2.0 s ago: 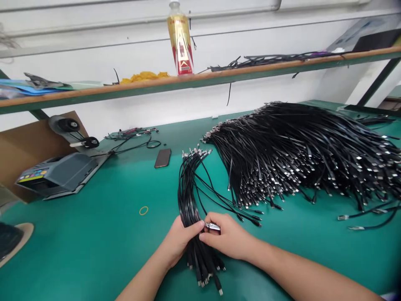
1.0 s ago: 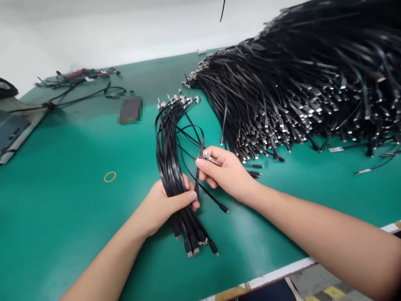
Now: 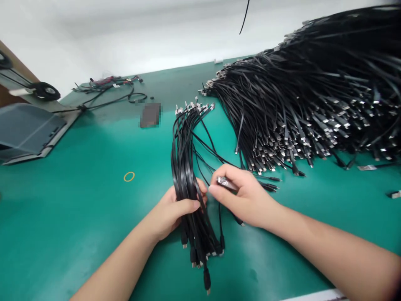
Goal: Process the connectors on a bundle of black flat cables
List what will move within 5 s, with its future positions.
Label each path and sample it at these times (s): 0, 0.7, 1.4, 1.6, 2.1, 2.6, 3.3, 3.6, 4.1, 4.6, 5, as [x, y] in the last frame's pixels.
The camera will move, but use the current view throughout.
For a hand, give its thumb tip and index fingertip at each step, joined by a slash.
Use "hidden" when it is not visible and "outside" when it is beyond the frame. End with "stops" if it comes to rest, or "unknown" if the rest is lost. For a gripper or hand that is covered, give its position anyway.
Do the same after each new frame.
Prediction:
small metal nail clipper: [226, 183] [224, 178] [228, 171] [257, 156] [220, 186] [215, 193] [218, 198] [235, 163] [232, 165] [222, 191] [219, 196]
left hand: [204, 202]/[205, 191] [216, 207]/[211, 194] [210, 200]/[202, 195] [208, 199]/[203, 191] [206, 203]/[206, 188] [203, 197]/[200, 183] [199, 188]/[198, 184] [208, 199]/[205, 186] [210, 200]/[204, 187] [202, 193]/[202, 186] [202, 190]/[202, 183]
right hand: [211, 184]/[217, 187] [207, 176]/[217, 187] [214, 169]/[220, 175] [236, 156]/[242, 157] [205, 195]/[213, 192] [201, 207]/[205, 195] [199, 202]/[210, 204] [221, 158]/[228, 170] [220, 161]/[225, 172] [207, 193]/[211, 195] [202, 207]/[211, 209]

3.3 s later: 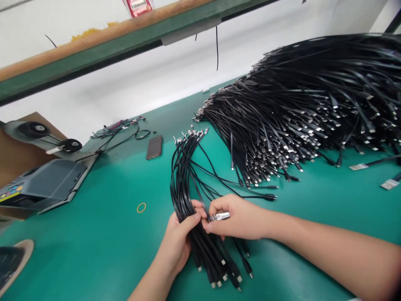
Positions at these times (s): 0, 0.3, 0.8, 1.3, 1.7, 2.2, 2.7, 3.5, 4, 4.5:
small metal nail clipper: [220, 217] [228, 182] [226, 185] [222, 209] [221, 214] [221, 203] [220, 207] [222, 220] [223, 201] [220, 203]
left hand: [202, 210]/[201, 206] [211, 218]/[207, 207] [213, 220]/[207, 208] [206, 214]/[205, 207] [205, 211]/[205, 204] [194, 203]/[196, 205] [197, 205]/[198, 206] [200, 214]/[199, 199] [214, 223]/[206, 209] [217, 225]/[207, 208]
right hand: [203, 223]/[213, 223] [215, 180]/[224, 189] [214, 183]/[221, 191] [209, 214]/[213, 214] [207, 228]/[216, 229] [204, 211]/[213, 213] [202, 217]/[212, 217] [210, 233]/[212, 231] [208, 207]/[218, 206] [214, 202]/[215, 209]

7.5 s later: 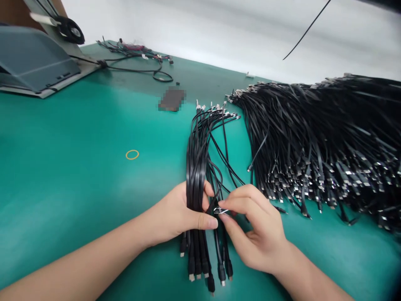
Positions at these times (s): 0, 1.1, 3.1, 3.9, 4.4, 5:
bundle of black flat cables: [196, 188] [196, 189] [193, 162] [186, 167] [181, 176] [188, 169]
small metal nail clipper: [221, 211] [233, 199] [229, 206] [214, 210] [205, 213] hidden
left hand: [222, 227]/[212, 198] [221, 224]/[213, 198] [193, 176]/[192, 190] [200, 180]/[197, 189] [201, 180]/[196, 186] [199, 179]/[199, 175]
right hand: [228, 215]/[221, 207] [235, 206]/[232, 195] [211, 207]/[206, 205] [200, 230]/[188, 219] [202, 218]/[196, 212] unknown

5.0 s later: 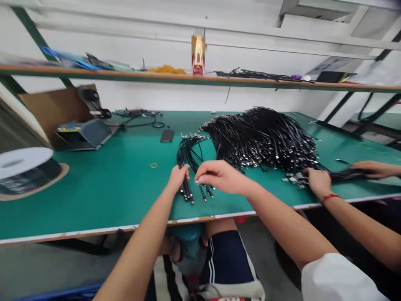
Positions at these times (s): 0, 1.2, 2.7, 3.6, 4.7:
small metal nail clipper: [198, 181] [263, 188] [260, 194] stops
right hand: [199, 180]/[197, 180] [257, 190]/[260, 186] [260, 192]/[259, 191] [261, 194]/[259, 192] [263, 196]/[260, 192]

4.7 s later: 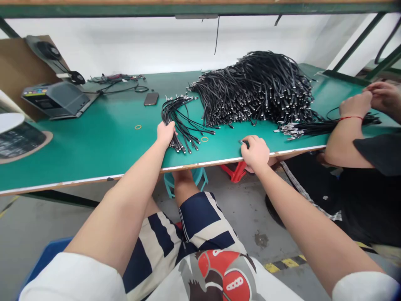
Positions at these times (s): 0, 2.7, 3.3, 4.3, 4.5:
small metal nail clipper: [243, 142] [246, 138] [179, 114] [176, 122] [183, 115]
right hand: [246, 143]/[244, 141] [245, 139]/[247, 139] [172, 118]/[175, 116] [169, 126]/[175, 127] [176, 119]/[182, 120]

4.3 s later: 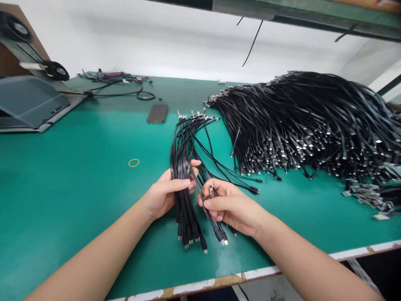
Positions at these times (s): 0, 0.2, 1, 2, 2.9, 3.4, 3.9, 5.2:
bundle of black flat cables: [181, 175] [181, 174] [190, 179] [190, 177] [193, 176] hidden hidden hidden
small metal nail clipper: [212, 192] [226, 176] [227, 172] [231, 177] [223, 184] [214, 188] [205, 193] hidden
left hand: [193, 182]/[200, 164] [198, 181]/[201, 167] [208, 193]/[208, 179] [203, 190]/[208, 179] [207, 187]/[208, 180] unknown
right hand: [203, 206]/[209, 197] [213, 185]/[221, 182] [214, 173]/[219, 173] [217, 176]/[220, 185] [205, 186]/[207, 192] unknown

